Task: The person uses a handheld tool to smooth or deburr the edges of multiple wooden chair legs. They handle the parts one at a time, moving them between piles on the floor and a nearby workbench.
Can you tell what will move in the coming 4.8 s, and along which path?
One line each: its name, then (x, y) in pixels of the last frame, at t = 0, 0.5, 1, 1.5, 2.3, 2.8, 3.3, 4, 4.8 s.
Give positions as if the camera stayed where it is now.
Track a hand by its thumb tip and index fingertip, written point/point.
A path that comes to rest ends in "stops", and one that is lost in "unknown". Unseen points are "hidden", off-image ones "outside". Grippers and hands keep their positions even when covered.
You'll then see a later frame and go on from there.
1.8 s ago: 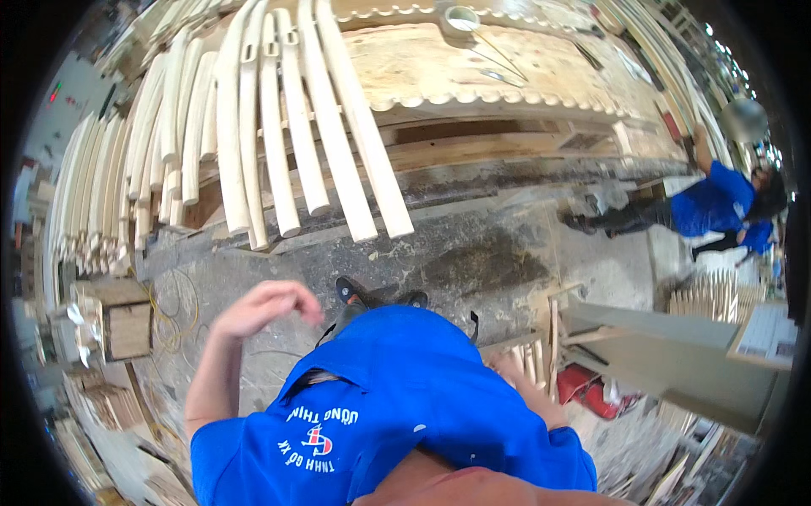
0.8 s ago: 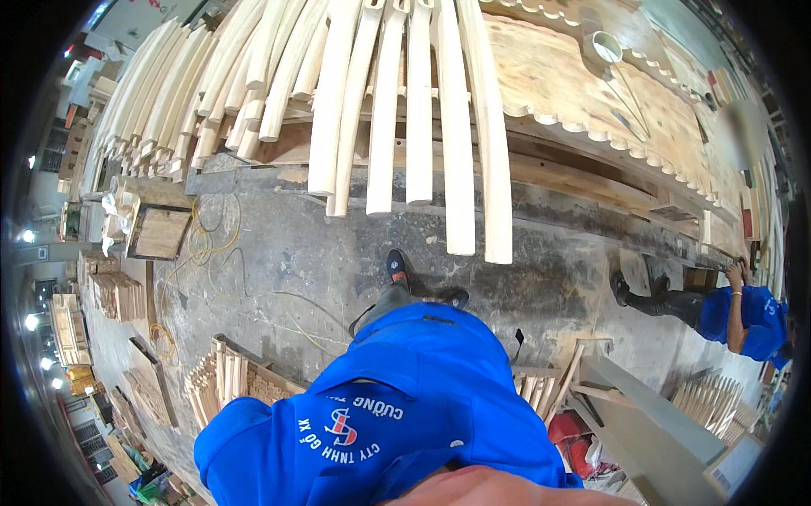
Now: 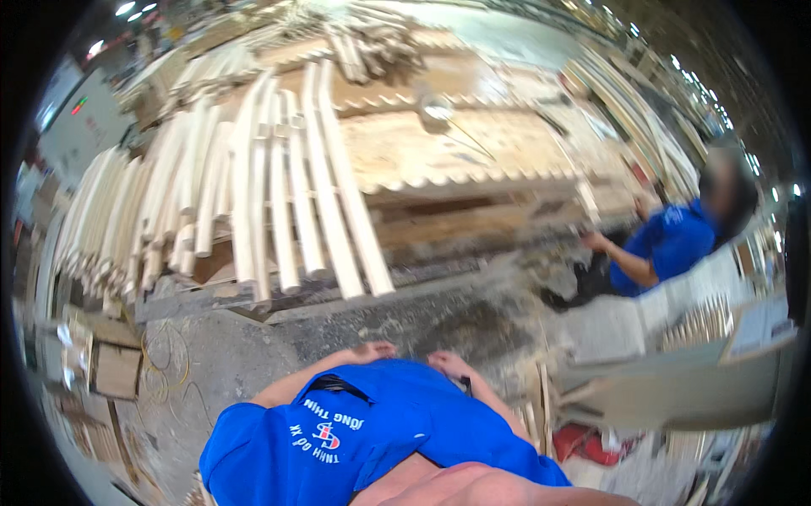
red-handled air sanding tool: hidden hidden hidden (445, 501) (445, 501) (445, 501) (445, 501) (435, 503) (422, 481)
left hand: (396, 352)/(400, 350) (363, 368)/(363, 371) (409, 357)/(399, 362) (430, 403)/(430, 407) (430, 410)/(429, 414) (474, 450)/(475, 448) (495, 400)/(496, 397) (461, 471)/(461, 472) (490, 480)/(490, 492)
right hand: (429, 361)/(426, 358) (403, 341)/(407, 344) (442, 312)/(447, 314) (435, 291)/(437, 288) (461, 311)/(462, 310) (407, 379)/(396, 383) (443, 456)/(435, 464) (439, 479)/(425, 490) (420, 452)/(411, 453)

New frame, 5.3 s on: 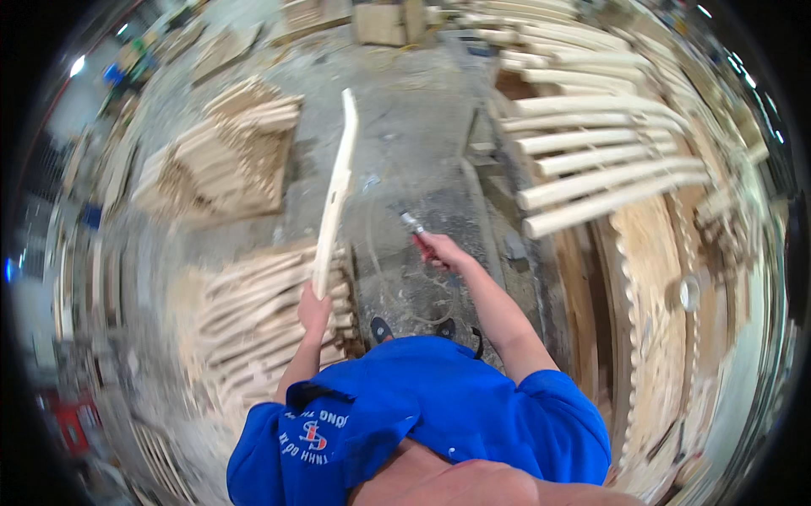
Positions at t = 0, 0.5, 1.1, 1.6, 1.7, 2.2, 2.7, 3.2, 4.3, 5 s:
red-handled air sanding tool: (408, 221) (431, 247) (465, 281) (422, 293) (395, 300) (314, 350) (289, 324) (274, 322) (430, 286) (377, 283)
curved wooden chair leg: (337, 190) (365, 115) (634, 157) (609, 170) (609, 170) (609, 170) (609, 170) (609, 170) (609, 170) hidden
curved wooden chair leg: (265, 379) (265, 379) (265, 379) (265, 379) (265, 379) (265, 379) (261, 374) (249, 353) (582, 125) (552, 162)
left hand: (326, 295)/(312, 282) (321, 240)/(308, 219) (568, 174)/(569, 154) (382, 248)/(374, 234) (329, 303)/(324, 298) (314, 368)/(318, 374) (292, 348)/(303, 355) (295, 349)/(300, 355) (522, 174)/(503, 151) (537, 164)/(539, 144)
right hand: (421, 234)/(415, 249) (435, 274)/(444, 272) (472, 301)/(473, 293) (440, 304)/(449, 306) (421, 307)/(426, 303) (333, 341)/(337, 333) (309, 318)/(321, 316) (293, 318)/(304, 323) (443, 299)/(450, 307) (437, 305)/(445, 312)

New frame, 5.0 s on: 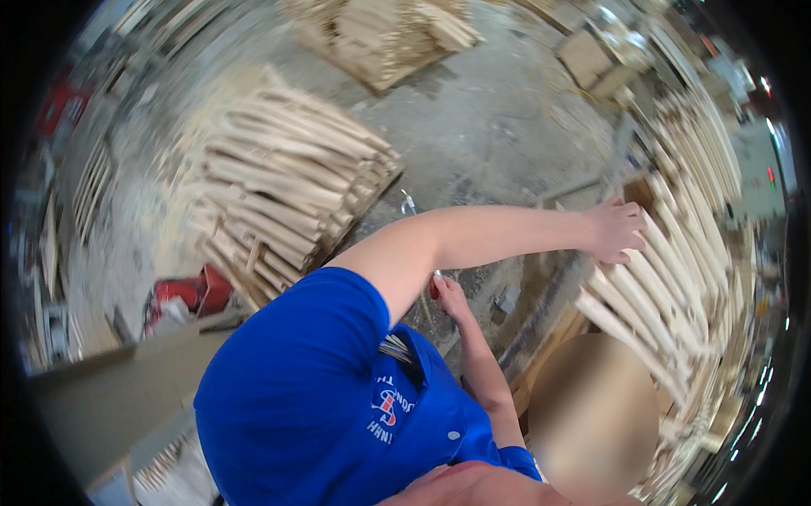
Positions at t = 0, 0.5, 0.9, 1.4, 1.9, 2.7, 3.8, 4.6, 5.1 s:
red-handled air sanding tool: (413, 211) (326, 251) (274, 193) (279, 185) (278, 182) (277, 218) (290, 200) (291, 197) (277, 199)
curved wooden chair leg: (239, 200) (239, 200) (231, 204) (242, 199) (233, 224) (229, 235) stops
curved wooden chair leg: hidden hidden hidden hidden (247, 211) (231, 226) (203, 203) (190, 186) (190, 186)
left hand: (626, 263)/(639, 252) (269, 268)/(270, 271) (275, 227)/(271, 234) (298, 216)/(291, 226) (280, 243)/(281, 254) (289, 242)/(291, 246) (282, 245)/(266, 248) (298, 220)/(297, 225) (284, 245)/(267, 247)
right hand: (436, 276)/(433, 287) (344, 256)/(359, 265) (285, 197)/(289, 207) (292, 182)/(299, 190) (289, 180)/(297, 190) (289, 216)/(299, 226) (301, 199)/(311, 208) (304, 195)/(310, 205) (291, 192)/(300, 200)

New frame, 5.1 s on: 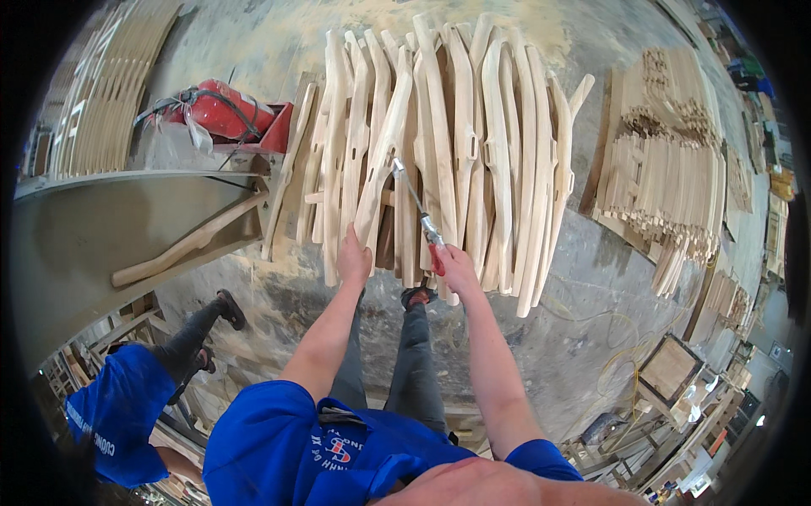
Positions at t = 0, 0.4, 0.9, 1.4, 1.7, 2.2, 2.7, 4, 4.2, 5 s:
red-handled air sanding tool: (423, 218) (437, 215) (431, 219) (426, 230) (432, 229) (429, 225) (429, 200) (483, 255) (494, 252) (449, 225)
curved wooden chair leg: (384, 152) (363, 138) (322, 156) (324, 166) (338, 159) (344, 158) stops
curved wooden chair leg: (440, 145) (440, 145) (440, 145) (440, 145) (440, 145) (440, 145) (440, 145) (436, 153) (438, 152) (394, 163)
left hand: (366, 245)/(350, 221) (356, 238)/(336, 216) (373, 236)/(368, 208) (338, 220)/(317, 204) (346, 213)/(332, 186) (386, 237)/(366, 225) (383, 238)/(371, 232) (444, 236)/(431, 228) (455, 233)/(441, 230) (378, 230)/(377, 233)
right hand: (442, 244)/(436, 256) (450, 245)/(442, 258) (440, 242)/(431, 253) (435, 256)/(428, 264) (438, 255)/(430, 264) (438, 249)/(430, 258) (440, 217)/(436, 227) (477, 277)/(467, 284) (498, 280)/(486, 286) (467, 242)/(459, 251)

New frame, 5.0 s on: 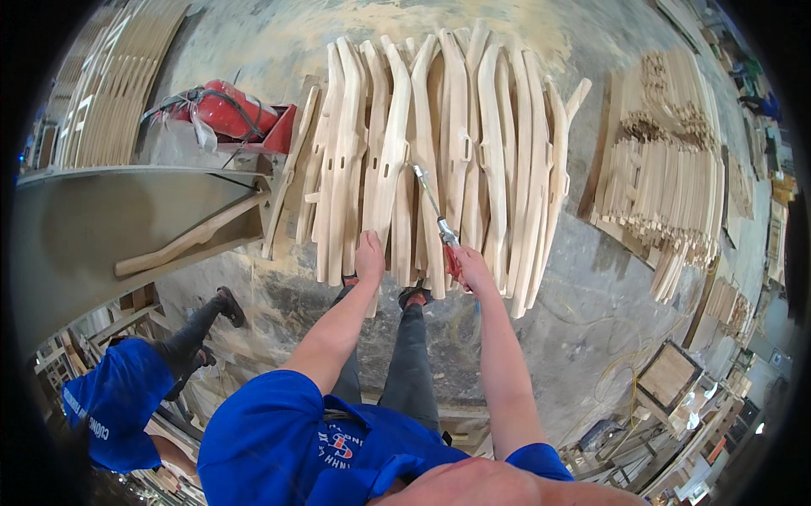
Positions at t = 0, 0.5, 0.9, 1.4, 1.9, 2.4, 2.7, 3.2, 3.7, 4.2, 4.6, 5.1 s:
red-handled air sanding tool: (442, 225) (451, 243) (474, 237) (468, 242) (450, 238) (450, 237) (440, 241) (443, 252) (462, 259) (467, 225) (455, 223) (472, 241)
curved wooden chair leg: (390, 164) (366, 159) (366, 161) (366, 161) (366, 161) (366, 161) (366, 161) hidden hidden hidden hidden hidden
curved wooden chair leg: (424, 152) (424, 152) (417, 154) (421, 155) (405, 151) (390, 167) (383, 165) (362, 152) (370, 157) stops
curved wooden chair leg: hidden hidden hidden hidden hidden hidden (425, 151) (425, 151) (425, 156) (422, 164) (406, 166) (387, 159)
left hand: (374, 230)/(373, 233) (361, 228)/(343, 224) (439, 227)/(419, 223) (441, 229)/(418, 218) (378, 234)/(367, 206) (367, 243)/(357, 213) (360, 244)/(349, 213) (353, 217)/(337, 192) (426, 231)/(416, 224) (398, 252)/(385, 242) (383, 257)/(370, 245) (364, 261)/(347, 245)
right hand: (460, 242)/(452, 251) (457, 266)/(447, 273) (479, 266)/(466, 269) (477, 270)/(465, 274) (463, 267)/(454, 275) (459, 263)/(450, 269) (448, 267)/(438, 275) (451, 275)/(442, 285) (468, 282)/(458, 287) (476, 245)/(467, 253) (466, 242)/(458, 249) (478, 266)/(466, 271)

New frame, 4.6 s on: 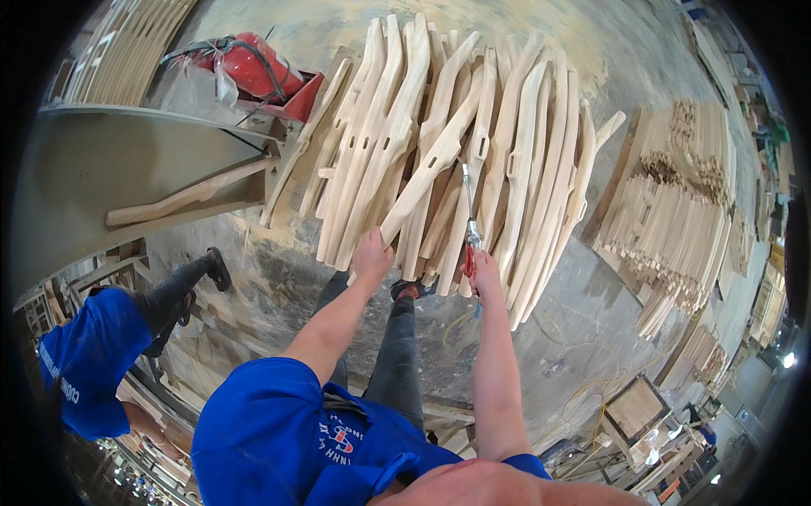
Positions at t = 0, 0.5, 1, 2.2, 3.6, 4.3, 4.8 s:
red-handled air sanding tool: (471, 225) (484, 246) (464, 244) (485, 231) (507, 189) (496, 244) (487, 248)
curved wooden chair leg: (433, 158) (416, 148) (373, 136) (381, 141) (381, 141) (381, 141) hidden
curved wooden chair leg: (479, 145) (479, 145) (479, 145) (448, 150) (466, 148) (425, 145) (384, 144)
left hand: (390, 246)/(379, 232) (370, 247)/(355, 228) (359, 220)/(341, 203) (424, 213)/(430, 179) (440, 209)/(428, 200) (392, 246)/(377, 228) (374, 243)/(354, 230)
right hand: (479, 246)/(469, 252) (487, 272)/(473, 275) (466, 270)/(454, 273) (496, 256)/(484, 260) (508, 212)/(497, 221) (498, 271)/(486, 274) (485, 272)/(474, 275)

